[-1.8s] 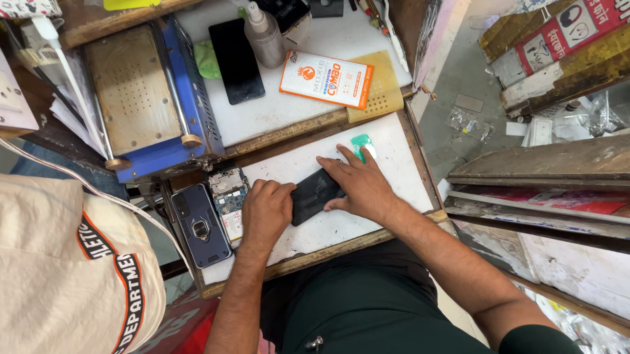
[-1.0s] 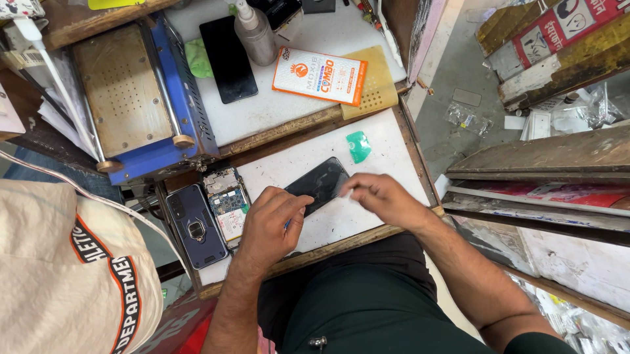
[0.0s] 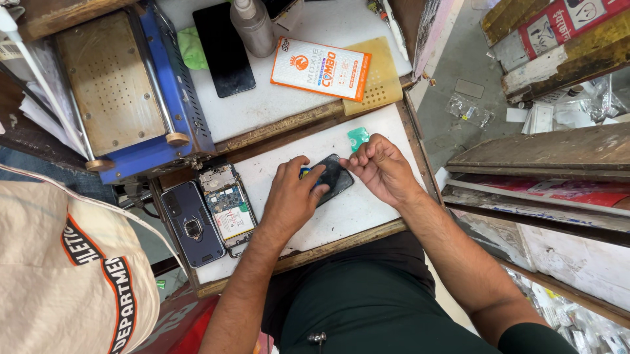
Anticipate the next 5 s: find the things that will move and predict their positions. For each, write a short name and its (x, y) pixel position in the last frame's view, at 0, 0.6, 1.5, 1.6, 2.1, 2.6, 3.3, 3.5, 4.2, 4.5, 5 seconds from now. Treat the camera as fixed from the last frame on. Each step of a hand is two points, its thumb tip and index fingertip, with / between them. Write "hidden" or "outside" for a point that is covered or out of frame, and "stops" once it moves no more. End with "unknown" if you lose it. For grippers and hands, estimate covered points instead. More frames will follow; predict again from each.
blue wire spool with yellow label: (305, 173) (281, 191) (288, 157) (291, 157) stops
left hand: (328, 191)/(323, 166) (288, 189)/(292, 173) (300, 168)/(310, 153) (302, 170)/(315, 150) (306, 172)/(321, 152) (304, 170)/(321, 154) (307, 167)/(323, 154) (305, 168)/(323, 156) (305, 168)/(316, 164) stops
right hand: (377, 150)/(374, 157) (424, 127)/(423, 138) (352, 145)/(345, 145) (348, 161)/(344, 149) (342, 180)/(345, 152) (347, 196)/(345, 157) (348, 195)/(347, 155) (348, 196)/(349, 159) (349, 194)/(356, 166) (350, 194)/(358, 168) (348, 192)/(361, 173)

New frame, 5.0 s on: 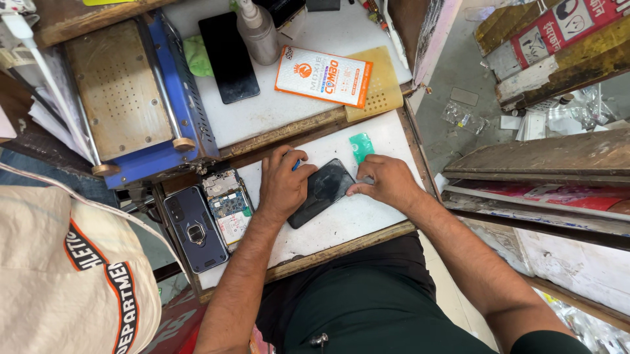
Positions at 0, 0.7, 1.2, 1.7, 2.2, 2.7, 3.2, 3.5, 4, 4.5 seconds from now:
blue wire spool with yellow label: (295, 164) (292, 162) (285, 160) (284, 159) (279, 162) (274, 174) (234, 202) (240, 213) (266, 225) (299, 239)
left hand: (303, 173)/(314, 170) (300, 175)/(314, 171) (300, 171)/(308, 174) (299, 172)/(307, 175) (293, 177)/(308, 175) (291, 188)/(304, 179) (254, 213)/(263, 203) (252, 233)/(260, 206) (316, 239)/(323, 236) (308, 240)/(296, 251)
right hand: (349, 197)/(361, 178) (348, 198)/(365, 186) (348, 197)/(361, 180) (348, 197)/(367, 184) (348, 197)/(370, 190) (336, 210)/(333, 157) (341, 201)/(338, 157) (498, 137)/(513, 109) (329, 233)/(314, 193) (348, 207)/(342, 214)

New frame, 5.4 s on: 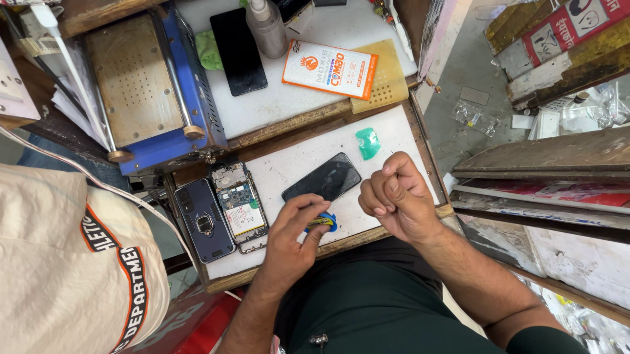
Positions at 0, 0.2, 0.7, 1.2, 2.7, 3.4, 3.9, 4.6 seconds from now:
blue wire spool with yellow label: (320, 222) (318, 221) (345, 181) (328, 211) (284, 210) (255, 186) (278, 177) (295, 157)
left hand: (329, 226)/(326, 202) (322, 226)/(318, 201) (311, 221)/(311, 198) (339, 214)/(331, 202) (285, 212)/(282, 203) (256, 185)/(258, 170) (286, 172)/(282, 166) (303, 174)/(314, 154)
right hand: (398, 183)/(386, 176) (399, 182)/(391, 173) (353, 185)/(352, 182) (340, 217)/(338, 198) (498, 149)/(516, 172) (415, 163)/(423, 161) (405, 136)/(387, 153) (348, 177)/(350, 146)

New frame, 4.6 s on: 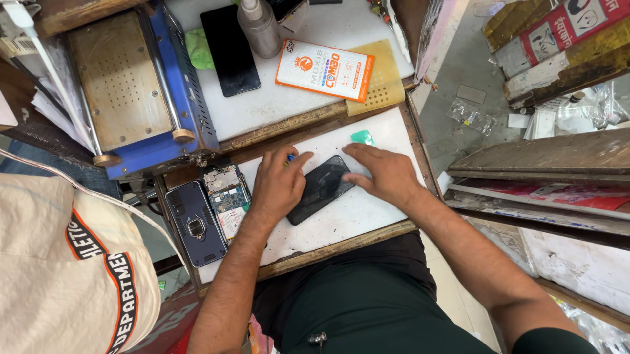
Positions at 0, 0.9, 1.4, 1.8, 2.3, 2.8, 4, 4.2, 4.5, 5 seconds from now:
blue wire spool with yellow label: (290, 157) (293, 162) (290, 161) (296, 161) (289, 161) (289, 162) (294, 164) (284, 186) (242, 204) (274, 219)
left hand: (298, 175)/(309, 155) (304, 176)/(314, 158) (301, 172)/(310, 156) (305, 176)/(314, 163) (299, 173)/(305, 167) (300, 177)/(307, 171) (306, 179)/(310, 159) (293, 201)/(298, 181) (255, 216)/(263, 198) (286, 218)/(272, 185)
right hand: (344, 178)/(345, 147) (351, 193)/(353, 157) (352, 194)/(352, 162) (351, 191)/(356, 170) (351, 190)/(358, 172) (340, 198)/(338, 152) (338, 205)/(332, 159) (336, 204)/(333, 158) (346, 194)/(342, 155) (538, 154)/(533, 150)

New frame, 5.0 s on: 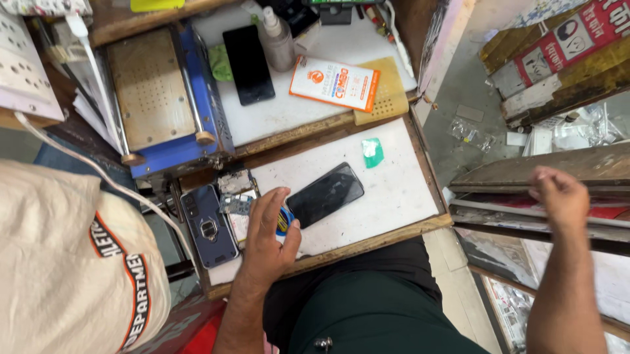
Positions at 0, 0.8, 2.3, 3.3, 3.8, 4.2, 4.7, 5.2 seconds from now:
blue wire spool with yellow label: (283, 221) hidden (328, 207) (287, 197) (303, 201) (301, 185) (318, 198) (298, 202)
left hand: (295, 222)/(283, 188) (334, 223)/(333, 188) (304, 216)/(288, 191) (287, 201)/(281, 193) (302, 202)/(298, 195) (302, 185)/(296, 179) (316, 202)/(309, 191) (297, 202)/(291, 193)
right hand: (536, 165)/(531, 163) (336, 250)/(334, 226) (340, 209)/(336, 202) (455, 349)/outside unknown

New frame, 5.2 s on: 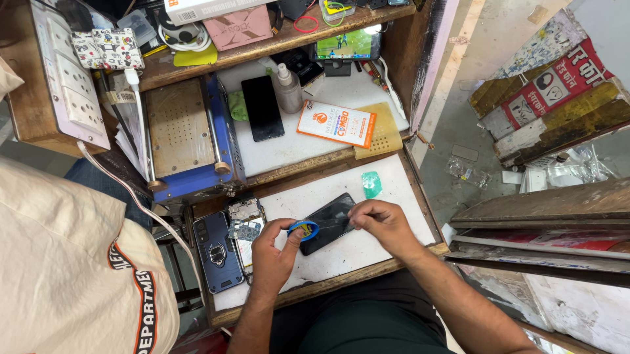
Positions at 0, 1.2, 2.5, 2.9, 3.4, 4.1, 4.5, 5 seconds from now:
blue wire spool with yellow label: (302, 231) (286, 231) (302, 240) (302, 239) (304, 238) (300, 231) (312, 237) (311, 248)
left hand: (301, 230)/(296, 223) (288, 231)/(283, 218) (304, 242)/(302, 219) (300, 239)/(300, 224) (301, 239)/(302, 223) (296, 233)/(294, 224) (308, 239)/(307, 229) (313, 247)/(311, 235)
right hand: (356, 217)/(355, 220) (483, 160)/(481, 147) (387, 207)/(379, 218) (385, 197)/(375, 205) (352, 220)/(340, 210) (344, 229)/(343, 228) (339, 230)/(326, 211) (359, 209)/(358, 220)

